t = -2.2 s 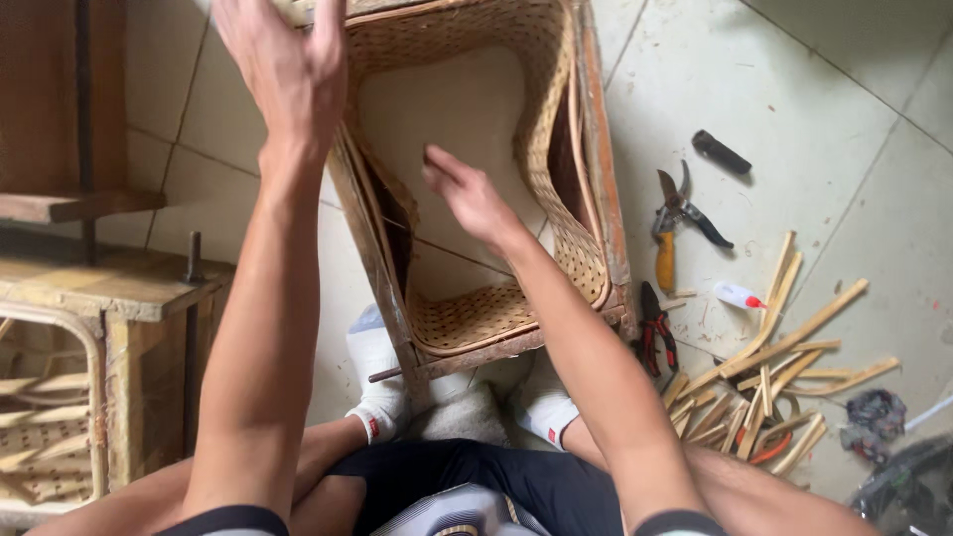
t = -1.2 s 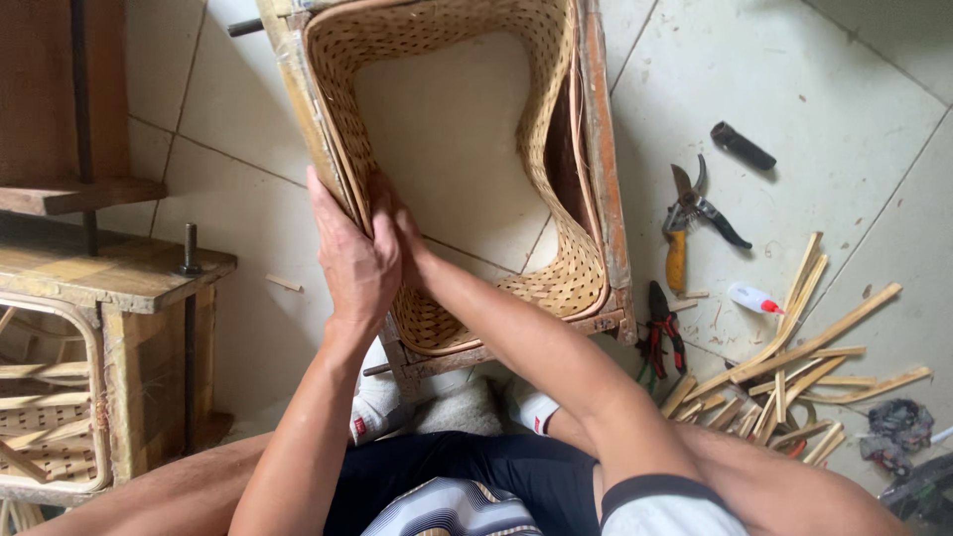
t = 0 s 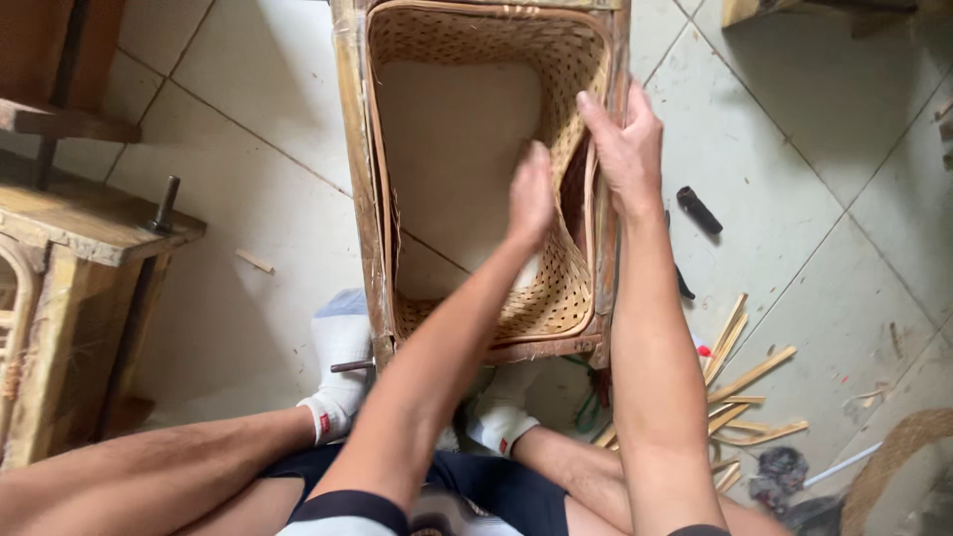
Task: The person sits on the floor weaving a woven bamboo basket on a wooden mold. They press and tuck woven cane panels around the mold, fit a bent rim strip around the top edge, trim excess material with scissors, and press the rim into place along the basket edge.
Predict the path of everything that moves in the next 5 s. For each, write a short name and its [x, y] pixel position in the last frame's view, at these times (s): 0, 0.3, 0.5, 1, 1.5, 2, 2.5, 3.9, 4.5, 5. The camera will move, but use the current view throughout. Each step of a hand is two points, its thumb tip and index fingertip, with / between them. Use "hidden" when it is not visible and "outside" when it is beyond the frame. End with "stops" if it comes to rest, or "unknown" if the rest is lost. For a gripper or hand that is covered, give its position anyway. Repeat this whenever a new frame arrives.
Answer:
wooden mold with woven basket: [484, 171] [498, 187] [498, 186] [493, 196] [478, 188] [470, 165] [483, 153] [496, 118] [477, 143] [503, 135]
left hand: [532, 128]/[527, 132] [571, 138]/[574, 137] [573, 135]/[575, 131] [578, 141]/[560, 119] [370, 238]/[411, 208] [450, 310]/[444, 273] [453, 300]/[454, 272] [454, 76]/[390, 73] [477, 318]/[459, 298] [381, 214]/[402, 177]
right hand: [587, 98]/[616, 71] [592, 104]/[600, 96] [576, 149]/[621, 129] [576, 158]/[601, 149] [585, 164]/[599, 174] [522, 89]/[554, 26] [491, 319]/[490, 275] [591, 189]/[594, 174] [592, 15]/[593, 47] [448, 271]/[462, 230]

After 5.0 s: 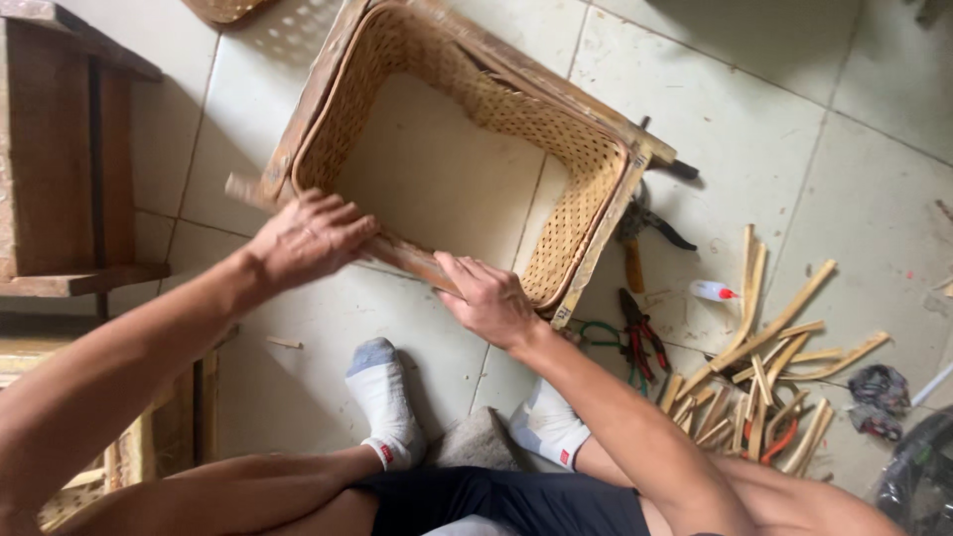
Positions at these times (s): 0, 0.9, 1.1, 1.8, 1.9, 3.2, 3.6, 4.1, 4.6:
wooden mold with woven basket: [462, 156] [482, 182] [461, 180] [449, 193] stops
bent bamboo rim strip: hidden hidden hidden outside outside outside outside [542, 270] [504, 134]
left hand: [369, 261]/[377, 224] [442, 320]/[425, 297] [406, 337]/[377, 296] [265, 535]/outside [248, 529]/[257, 525] outside outside [539, 85]/[504, 65] [428, 266]/[435, 231]
right hand: [445, 292]/[444, 251] [520, 316]/[505, 275] [556, 289]/[533, 216] [574, 158]/[542, 127] [577, 171]/[552, 140] [498, 286]/[474, 260] [357, 366]/[312, 238] [723, 128]/[742, 77] [664, 190]/[666, 158]

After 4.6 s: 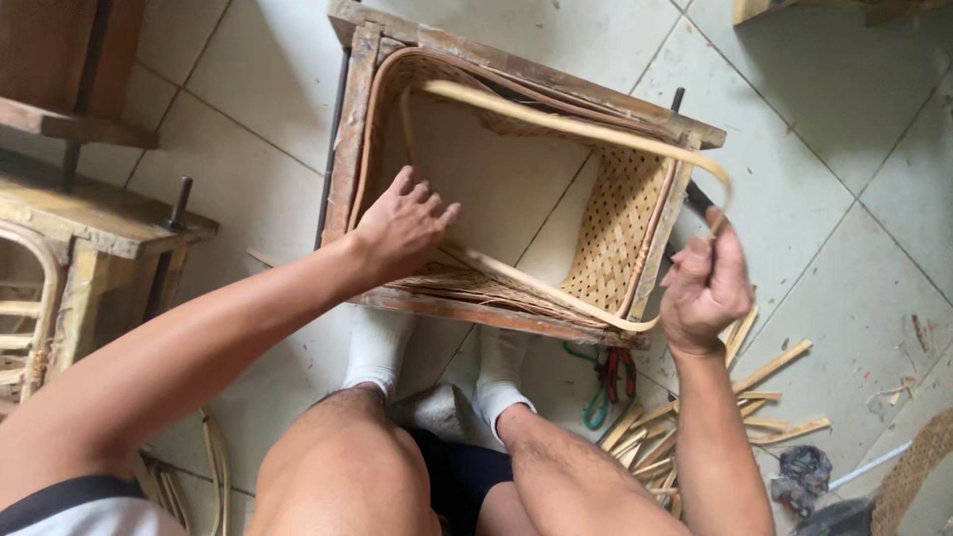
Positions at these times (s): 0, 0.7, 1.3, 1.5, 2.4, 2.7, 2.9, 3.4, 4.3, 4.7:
wooden mold with woven basket: [514, 186] [507, 182] [502, 196] [502, 196] [493, 192] [502, 195] [497, 203] [509, 207] [509, 195] [510, 192]
bent bamboo rim strip: [573, 131] [537, 119] [527, 154] [526, 166] [524, 122] [515, 123] [513, 126] [519, 128] [525, 119] [521, 116]
left hand: [438, 235]/[456, 203] [474, 189]/[458, 178] [550, 168]/[554, 158] [541, 178]/[544, 170] [532, 178]/[546, 144] [439, 224]/[449, 215] [384, 267]/[382, 261] [390, 272]/[388, 267] [458, 292]/[448, 300] [426, 314]/[446, 289]
right hand: [709, 241]/[720, 211] [668, 206]/[667, 226] [663, 212]/[665, 243] [655, 206]/[684, 210] [653, 186]/[730, 111] [536, 243]/[543, 231] [446, 280]/[467, 273] [430, 268]/[474, 283] [480, 274]/[466, 284] [494, 339]/[495, 297]

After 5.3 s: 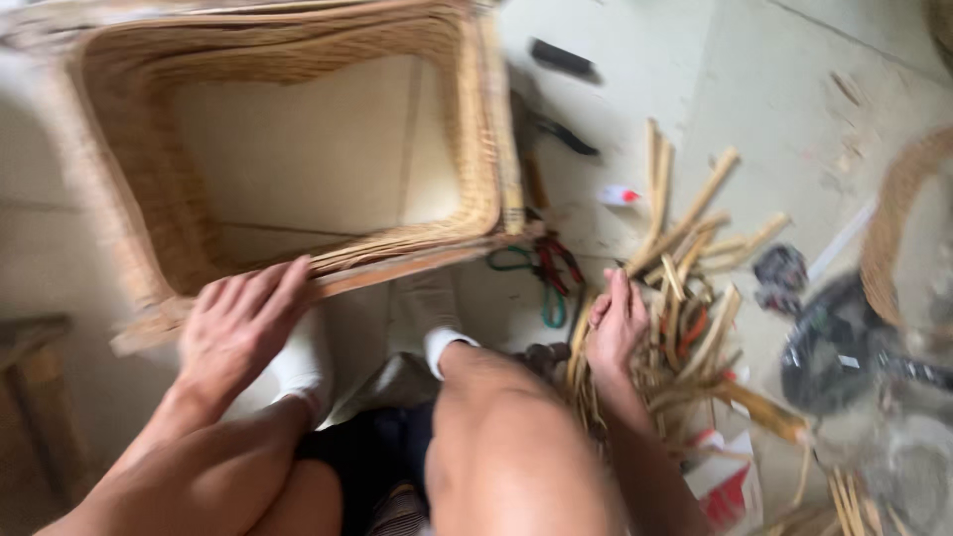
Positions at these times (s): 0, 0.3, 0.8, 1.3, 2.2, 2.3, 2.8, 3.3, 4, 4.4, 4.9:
wooden mold with woven basket: [290, 149] [309, 158] [330, 154] [301, 153] [267, 118] [269, 117] [277, 121] [277, 137] [277, 147] [266, 118] [266, 118]
dark-bladed knife: hidden hidden [656, 376] [590, 349] [372, 259] [370, 266] [365, 270] [592, 273] [568, 264] stops
green-handled scissors: [536, 271] [536, 271] [536, 271] [536, 271] [536, 271] [536, 271] [536, 271] [536, 271] [544, 272] [553, 265] [546, 217]
left hand: [302, 298]/[301, 257] [263, 315]/[256, 280] [221, 324]/[215, 299] [263, 306]/[258, 275] [282, 296]/[294, 245] [284, 297]/[295, 246] [299, 290]/[293, 261] [382, 273]/[382, 232] [324, 251]/[330, 243] [240, 232]/[253, 217] [461, 252]/[467, 190]
right hand: [610, 275]/[601, 270] [582, 297]/[588, 286] [580, 343]/[582, 339] [582, 323]/[591, 320] [432, 270]/[401, 243] [421, 277]/[387, 250] [430, 285]/[382, 258] [598, 288]/[605, 250] [549, 304]/[557, 292] [571, 292]/[577, 275] [537, 226]/[548, 211]

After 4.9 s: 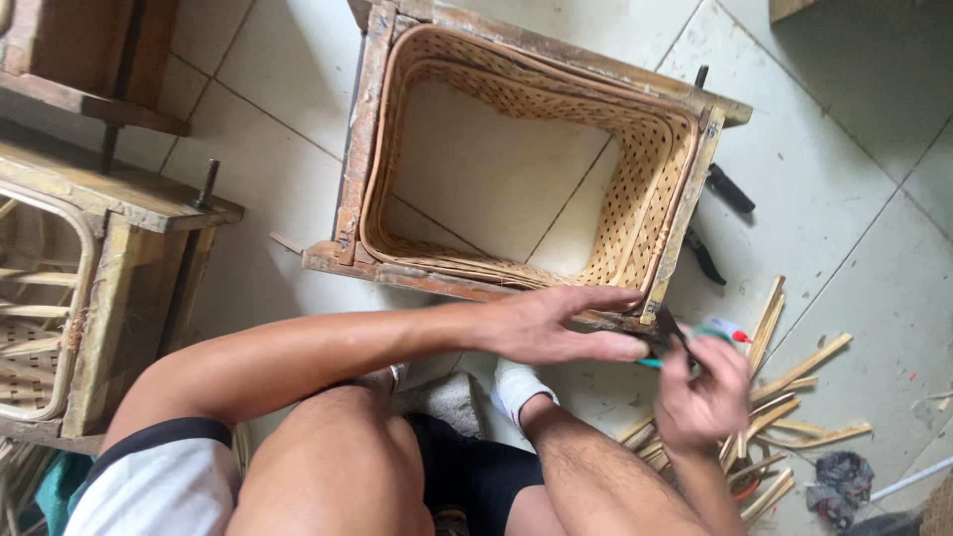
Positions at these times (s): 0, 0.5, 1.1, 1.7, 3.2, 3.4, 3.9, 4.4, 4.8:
green-handled scissors: [682, 342] [572, 286] [594, 309] [610, 325] [563, 305] [559, 302] [541, 296] [540, 305] [525, 298]
left hand: [619, 345]/[633, 289] [551, 284]/[567, 255] [455, 281]/[452, 276] [456, 274]/[432, 273] [454, 267]/[447, 264] [451, 269]/[443, 266] [452, 271]/[446, 266] [452, 274]/[441, 270] [450, 279]/[437, 272]
right hand: [672, 347]/[695, 342] [569, 301]/[586, 284] [583, 333]/[609, 298] [596, 345]/[631, 320] [556, 329]/[594, 303] [556, 325]/[589, 297] [537, 323]/[570, 288] [529, 325]/[568, 298] [513, 324]/[552, 289]

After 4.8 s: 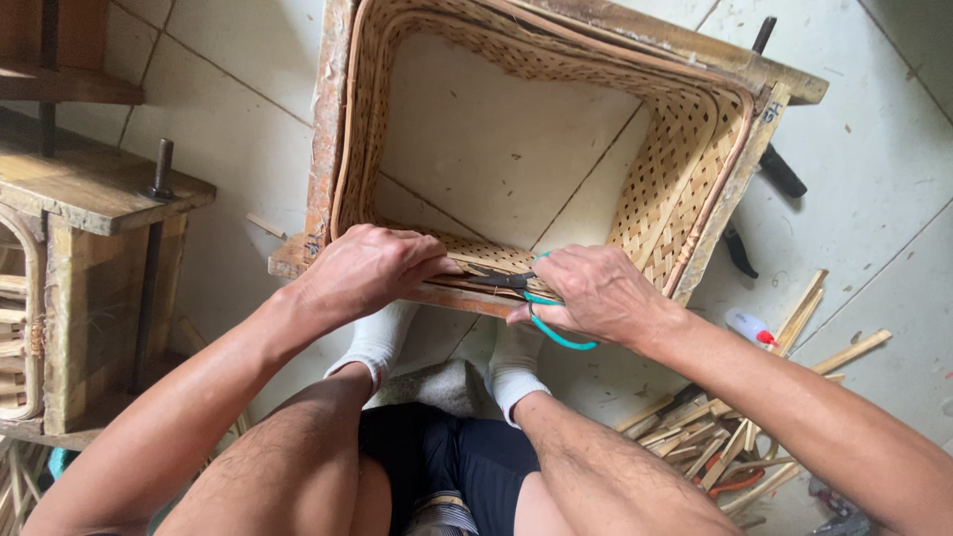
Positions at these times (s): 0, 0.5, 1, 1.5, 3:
green-handled scissors: [529, 287] [524, 287] [507, 281] [502, 284] [603, 252]
left hand: [444, 271]/[430, 261] [383, 295]/[393, 266] [382, 288]/[402, 261] [386, 290]/[393, 259] [392, 304]/[366, 250]
right hand: [512, 325]/[559, 285] [509, 319]/[554, 284] [494, 317]/[540, 281] [485, 317]/[532, 279] [577, 287]/[636, 275]

